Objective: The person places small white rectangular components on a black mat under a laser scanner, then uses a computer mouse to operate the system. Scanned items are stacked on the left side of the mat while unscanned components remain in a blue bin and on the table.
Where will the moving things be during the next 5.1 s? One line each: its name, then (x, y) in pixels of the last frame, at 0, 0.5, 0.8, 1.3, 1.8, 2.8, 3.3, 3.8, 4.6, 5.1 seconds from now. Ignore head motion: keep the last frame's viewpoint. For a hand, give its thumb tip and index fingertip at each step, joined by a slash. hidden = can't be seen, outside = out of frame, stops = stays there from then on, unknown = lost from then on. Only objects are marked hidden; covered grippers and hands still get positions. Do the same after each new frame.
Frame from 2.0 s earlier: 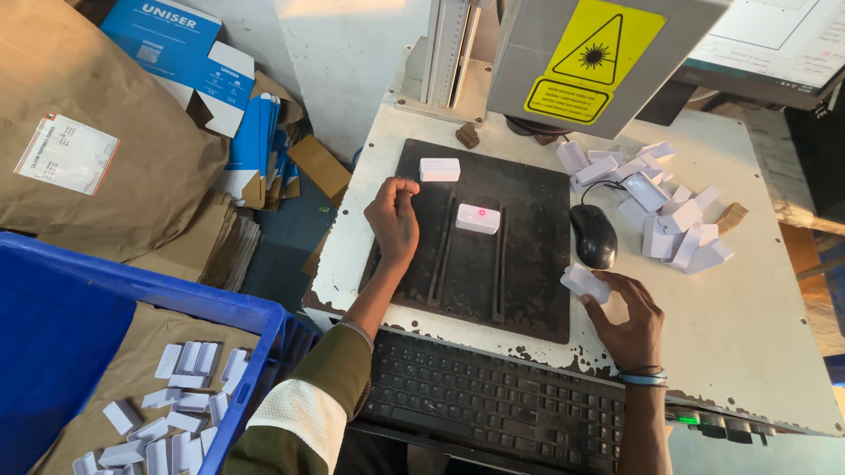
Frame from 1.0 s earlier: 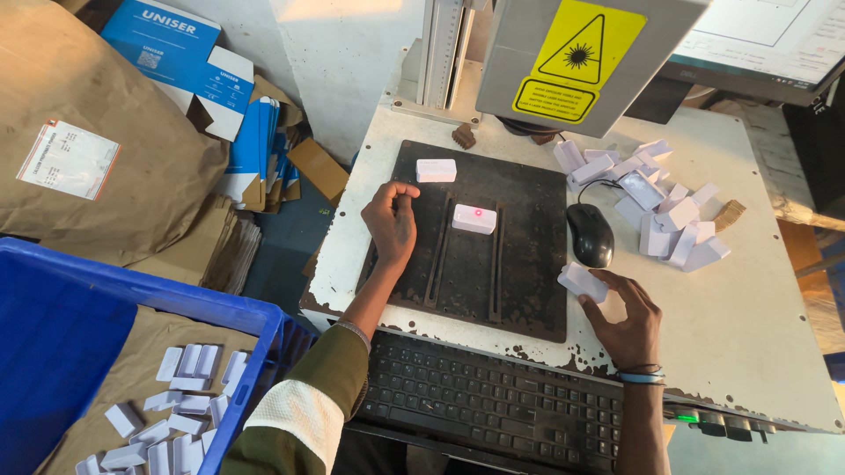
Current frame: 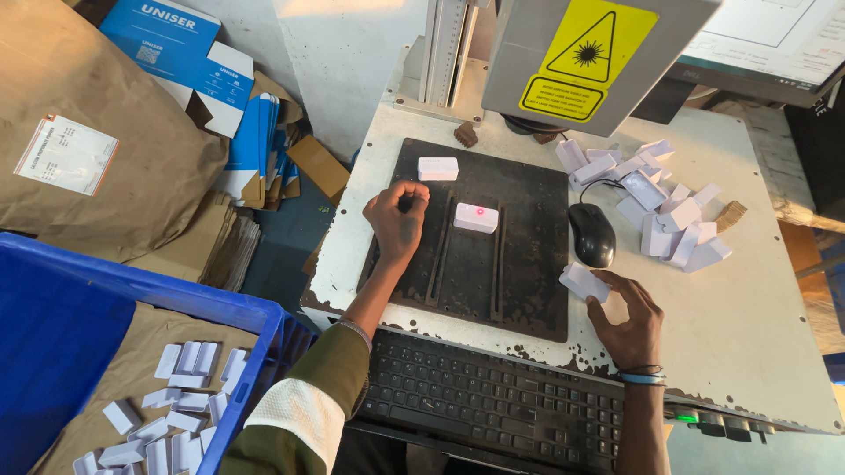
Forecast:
white rectangular plastic component: (477, 218) (477, 218) (477, 218) (477, 218) (477, 218) (459, 194) (418, 186) (428, 183) stops
white rectangular plastic component: (584, 282) (585, 283) (585, 282) (584, 282) (583, 282) (582, 282) (584, 281) (482, 216) stops
left hand: (425, 195)/(426, 197) (416, 193)/(422, 201) (404, 192)/(418, 199) (414, 191)/(418, 194) (431, 205)/(430, 187) (445, 204)/(437, 184) (414, 195)/(398, 172) (417, 201)/(423, 186) (452, 234)/(457, 207) (457, 233)/(458, 210)
right hand: (592, 300)/(599, 271) (592, 299)/(599, 270) (591, 300)/(599, 270) (590, 300)/(599, 271) (590, 299)/(599, 271) (589, 299)/(598, 273) (591, 297)/(601, 271) (488, 231)/(493, 205) stops

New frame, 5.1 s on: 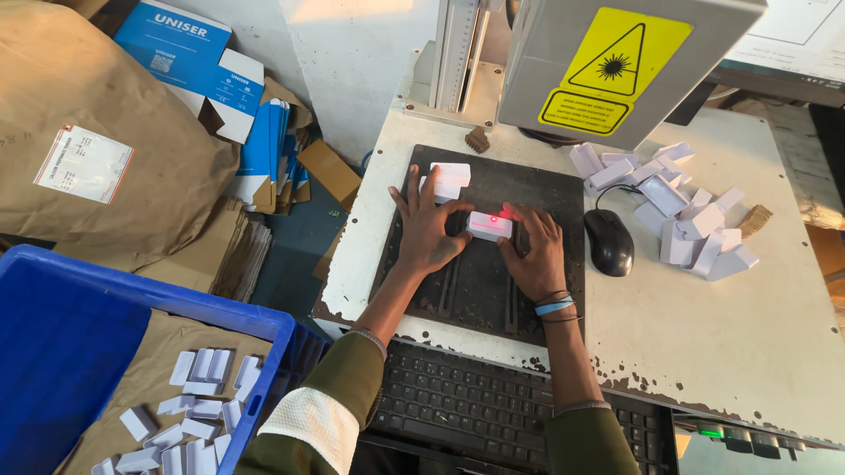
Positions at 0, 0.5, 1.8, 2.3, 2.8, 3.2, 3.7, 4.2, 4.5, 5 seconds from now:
left hand: (469, 239)/(470, 216) (471, 239)/(470, 216) (470, 235)/(468, 214) (468, 233)/(468, 202) (407, 208)/(398, 166) (410, 210)/(404, 169) stops
right hand: (501, 243)/(508, 207) (500, 242)/(508, 206) (500, 241)/(508, 207) (502, 238)/(512, 204) (548, 438)/(553, 431) (539, 434)/(551, 422) (529, 448)/(526, 408) unknown

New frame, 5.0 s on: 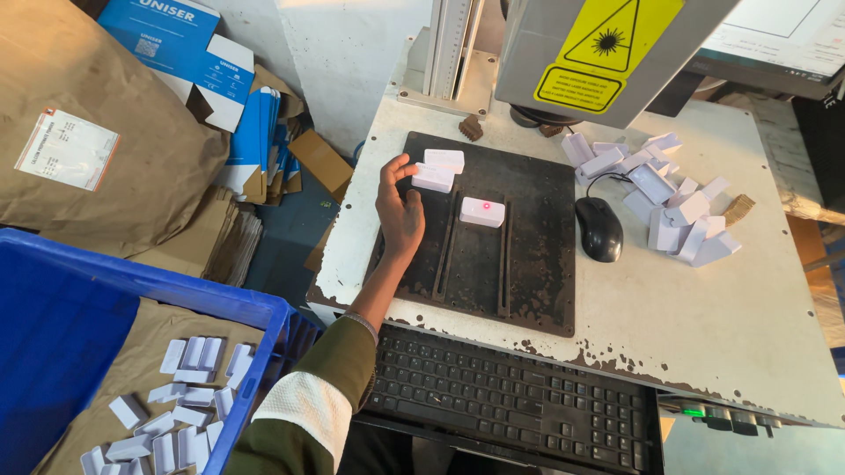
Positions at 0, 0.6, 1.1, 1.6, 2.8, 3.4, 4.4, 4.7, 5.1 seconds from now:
left hand: (408, 196)/(404, 157) (410, 196)/(408, 160) (417, 188)/(414, 167) stops
right hand: (632, 435)/(618, 392) (564, 267)/(554, 267) (575, 271)/(561, 266) (581, 276)/(568, 285) stops

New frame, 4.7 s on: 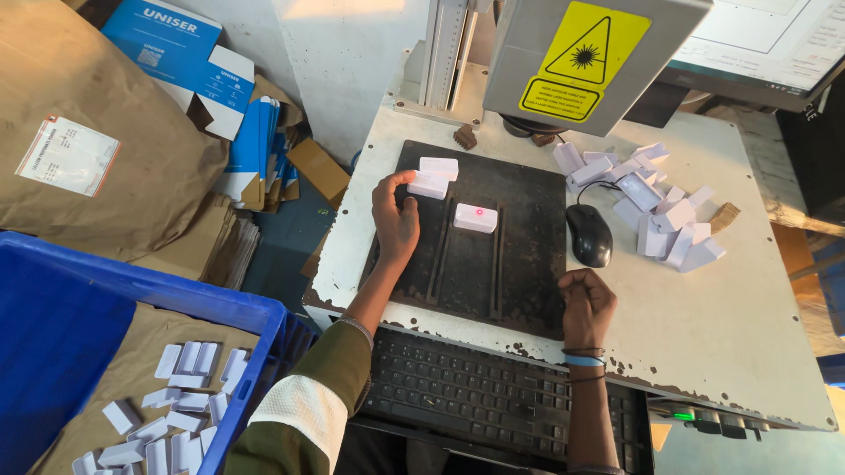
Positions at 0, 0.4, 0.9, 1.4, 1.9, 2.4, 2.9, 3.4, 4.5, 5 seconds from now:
left hand: (410, 200)/(408, 176) (415, 194)/(409, 176) (410, 200)/(411, 179) (410, 200)/(409, 178) (412, 196)/(409, 177) (412, 200)/(410, 177) (415, 194)/(410, 176) (414, 195)/(410, 176) (419, 204)/(432, 199) (414, 200)/(418, 187)

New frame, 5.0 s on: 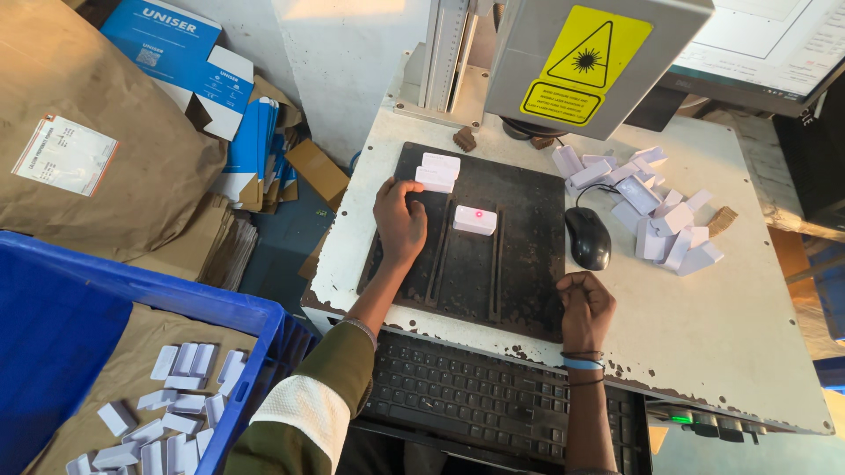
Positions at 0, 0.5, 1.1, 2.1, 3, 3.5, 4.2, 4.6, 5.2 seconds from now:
white rectangular plastic component: (475, 220) (475, 220) (475, 220) (475, 220) (459, 200) (422, 192) (424, 183) stops
white rectangular plastic component: (650, 241) (650, 241) (650, 241) (650, 241) (650, 241) (650, 241) (652, 238) (648, 235) (499, 230)
left hand: (413, 202)/(417, 189) (414, 203)/(419, 194) (424, 205)/(435, 197) (432, 200)/(429, 187) (448, 213)/(442, 183) (408, 199)/(402, 177) (406, 210)/(417, 200) (410, 212)/(423, 203) (437, 210)/(440, 199)
right hand: (573, 288)/(560, 286) (573, 286)/(559, 286) (572, 288)/(560, 286) (573, 288)/(559, 286) (573, 290)/(559, 287) (574, 289)/(560, 288) (632, 253)/(651, 248) (622, 251)/(641, 250) (504, 247)/(521, 223)

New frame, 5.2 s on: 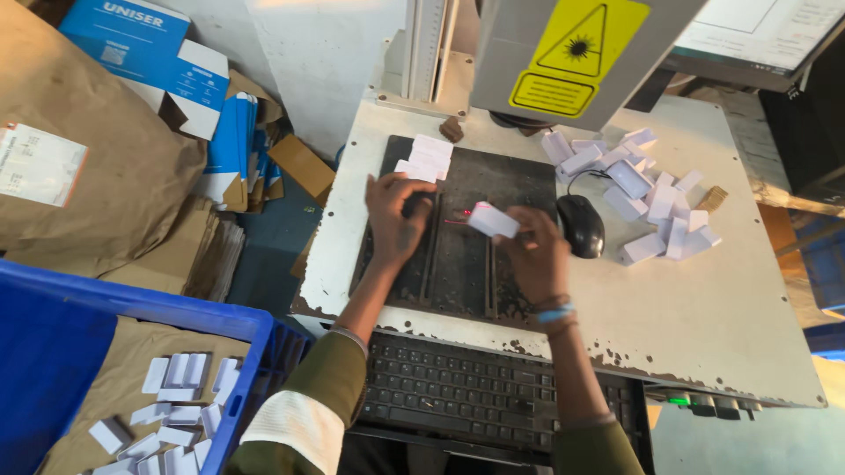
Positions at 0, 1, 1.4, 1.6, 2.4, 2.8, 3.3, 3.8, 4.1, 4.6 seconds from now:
white rectangular plastic component: (492, 222) (465, 213) stops
left hand: (428, 204)/(431, 192) (422, 203)/(427, 189) (426, 205)/(428, 193) (426, 205)/(429, 192) (427, 205)/(432, 195) (406, 192)/(410, 183) stops
right hand: (498, 238)/(514, 213) (484, 226)/(497, 196) (483, 227)/(495, 197) (482, 227)/(493, 198) (482, 229)/(493, 198) (528, 287)/(536, 278) (517, 426)/(527, 414) (521, 421)/(536, 397) (531, 399)/(545, 382) (550, 263)/(553, 260)

